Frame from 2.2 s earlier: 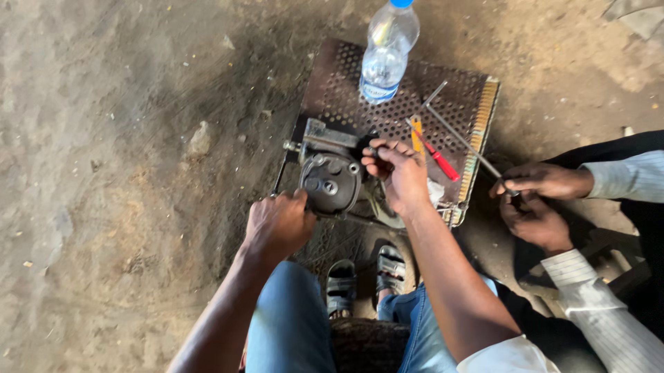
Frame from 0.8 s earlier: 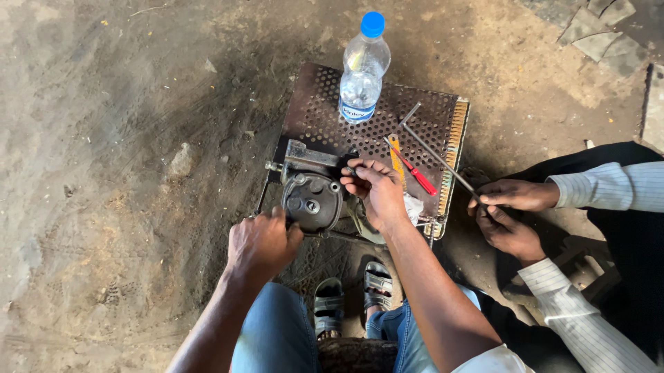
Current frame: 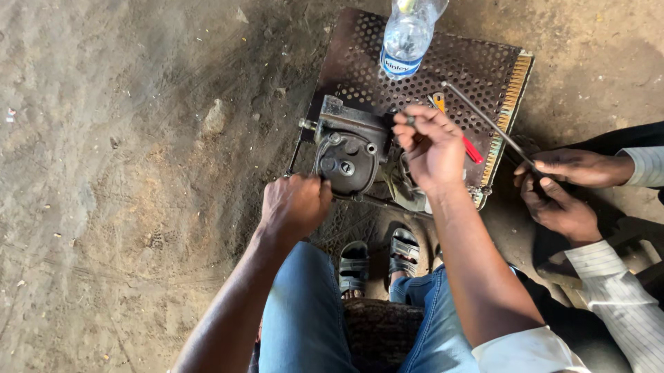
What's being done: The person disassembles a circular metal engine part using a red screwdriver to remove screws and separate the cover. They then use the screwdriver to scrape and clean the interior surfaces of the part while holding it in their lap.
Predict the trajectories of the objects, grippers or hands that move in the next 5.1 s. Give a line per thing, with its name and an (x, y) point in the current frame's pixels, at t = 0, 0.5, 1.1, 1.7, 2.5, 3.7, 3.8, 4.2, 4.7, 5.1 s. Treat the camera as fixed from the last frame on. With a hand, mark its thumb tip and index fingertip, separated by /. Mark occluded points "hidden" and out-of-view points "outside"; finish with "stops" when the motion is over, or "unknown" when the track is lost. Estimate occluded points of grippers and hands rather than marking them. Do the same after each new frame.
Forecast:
small dark bolt: (408, 120) (389, 131) (388, 131) (378, 129) hidden (448, 108) (447, 106) hidden hidden hidden
left hand: (328, 180)/(315, 196) (334, 178)/(313, 190) (319, 193)/(311, 187) (342, 165)/(333, 150) (356, 181)/(350, 162) (349, 185)/(348, 170) stops
right hand: (420, 120)/(411, 110) (398, 129)/(389, 124) (398, 130)/(389, 123) (392, 132)/(384, 120) (368, 167)/(364, 155) (460, 101)/(458, 95) (459, 102)/(456, 97) (436, 117)/(434, 117) (433, 118)/(433, 119) (443, 114)/(440, 115)

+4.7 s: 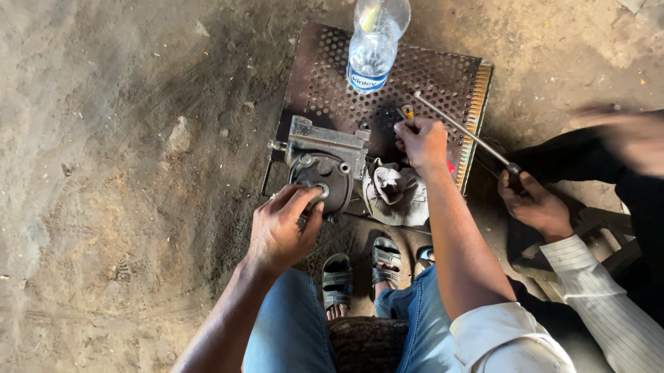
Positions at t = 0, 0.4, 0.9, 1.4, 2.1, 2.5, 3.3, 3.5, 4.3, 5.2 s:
left hand: (319, 206)/(319, 191) (320, 206)/(319, 193) (318, 206)/(318, 193) (319, 206)/(320, 193) (336, 229)/(338, 216) (339, 234)/(341, 217) (330, 226)/(338, 214) (330, 225)/(328, 220) (343, 226)/(329, 216) (348, 232)/(339, 222)
right hand: (397, 127)/(398, 129) (407, 124)/(404, 124) (397, 128)/(396, 117) (399, 124)/(399, 115) (395, 122)/(392, 114) (393, 110)/(393, 103) (305, 163)/(302, 150) (304, 164)/(301, 147) (326, 138)/(328, 127) (414, 140)/(411, 128)

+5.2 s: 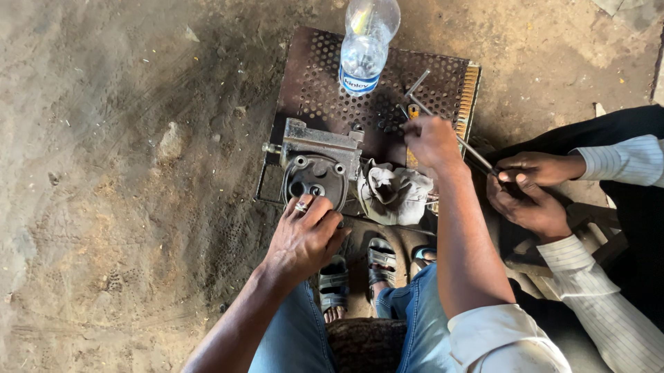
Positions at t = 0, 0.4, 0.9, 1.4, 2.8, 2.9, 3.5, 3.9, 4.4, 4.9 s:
red screwdriver: (431, 147) (431, 147) (431, 147) (431, 147) (431, 147) (431, 147) (431, 147) (414, 133) (425, 145) (395, 147)
left hand: (347, 231)/(337, 221) (347, 232)/(338, 221) (349, 221)/(337, 208) (337, 208)/(327, 199) (364, 260)/(365, 245) (365, 257)/(367, 244) (353, 242)/(354, 234) (334, 241)/(311, 163) (346, 230)/(304, 154) (347, 226)/(300, 150)
right hand: (407, 138)/(404, 127) (405, 132)/(399, 120) (430, 86)/(425, 87) (353, 190)/(335, 184) (399, 122)/(401, 111) (396, 123)/(400, 113) (399, 127)/(398, 115) (424, 144)/(433, 124) (439, 155)/(449, 138) (441, 102)/(444, 84)

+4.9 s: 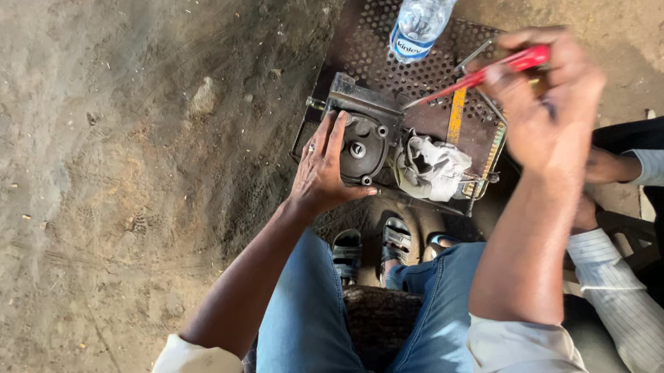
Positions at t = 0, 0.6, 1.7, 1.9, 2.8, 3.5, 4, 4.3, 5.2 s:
red screwdriver: (481, 76) (393, 115) (383, 125) (382, 126) (367, 174) (367, 174) hidden hidden hidden
left hand: (372, 193)/(337, 110) (371, 193)/(339, 111) (372, 195)/(363, 123) (372, 194)/(369, 129) (370, 194)/(348, 118) (369, 199)/(345, 126) (356, 200)/(344, 125) (345, 197)/(332, 121) (333, 204)/(310, 137)
right hand: (499, 69)/(507, 49) (397, 110)/(394, 73) (376, 135)/(371, 102) (376, 135)/(369, 101) (402, 99)/(385, 91) (406, 184)/(386, 163) (356, 259)/(360, 265) (347, 231)/(348, 235) (338, 219)/(340, 221)

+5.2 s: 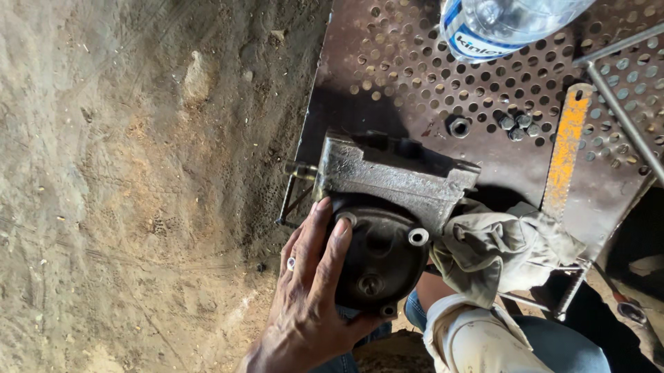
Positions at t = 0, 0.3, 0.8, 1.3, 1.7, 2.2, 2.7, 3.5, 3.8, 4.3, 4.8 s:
red screwdriver: hidden hidden hidden (369, 276) outside hidden hidden hidden hidden hidden hidden
left hand: (386, 314)/(344, 222) (379, 311)/(339, 219) (378, 320)/(334, 225) (380, 307)/(360, 210) (423, 343)/(414, 326) (389, 348)/(416, 326) outside/(418, 329) (448, 363)/(389, 258) (450, 364)/(383, 260) (450, 364)/(386, 258) (454, 369)/(392, 265)
right hand: (393, 205)/(395, 206) (389, 209)/(392, 208) (379, 223)/(382, 222) (377, 287)/(377, 281) (564, 317)/(596, 294) unknown

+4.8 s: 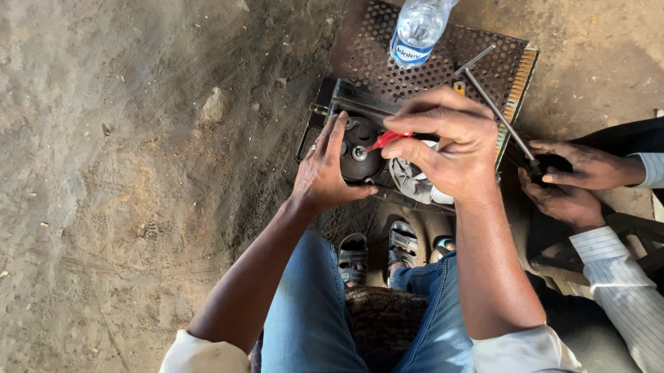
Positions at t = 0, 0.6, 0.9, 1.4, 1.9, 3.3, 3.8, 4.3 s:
red screwdriver: (389, 138) (396, 134) (384, 132) (384, 135) (382, 134) hidden (371, 143) (376, 142)
right hand: (388, 144)/(394, 122) (388, 145)/(407, 116) (383, 141)/(378, 119) (383, 146)/(375, 109) (383, 149)/(379, 107) (378, 147)/(373, 123) (369, 153)/(367, 123) (383, 144)/(379, 121)

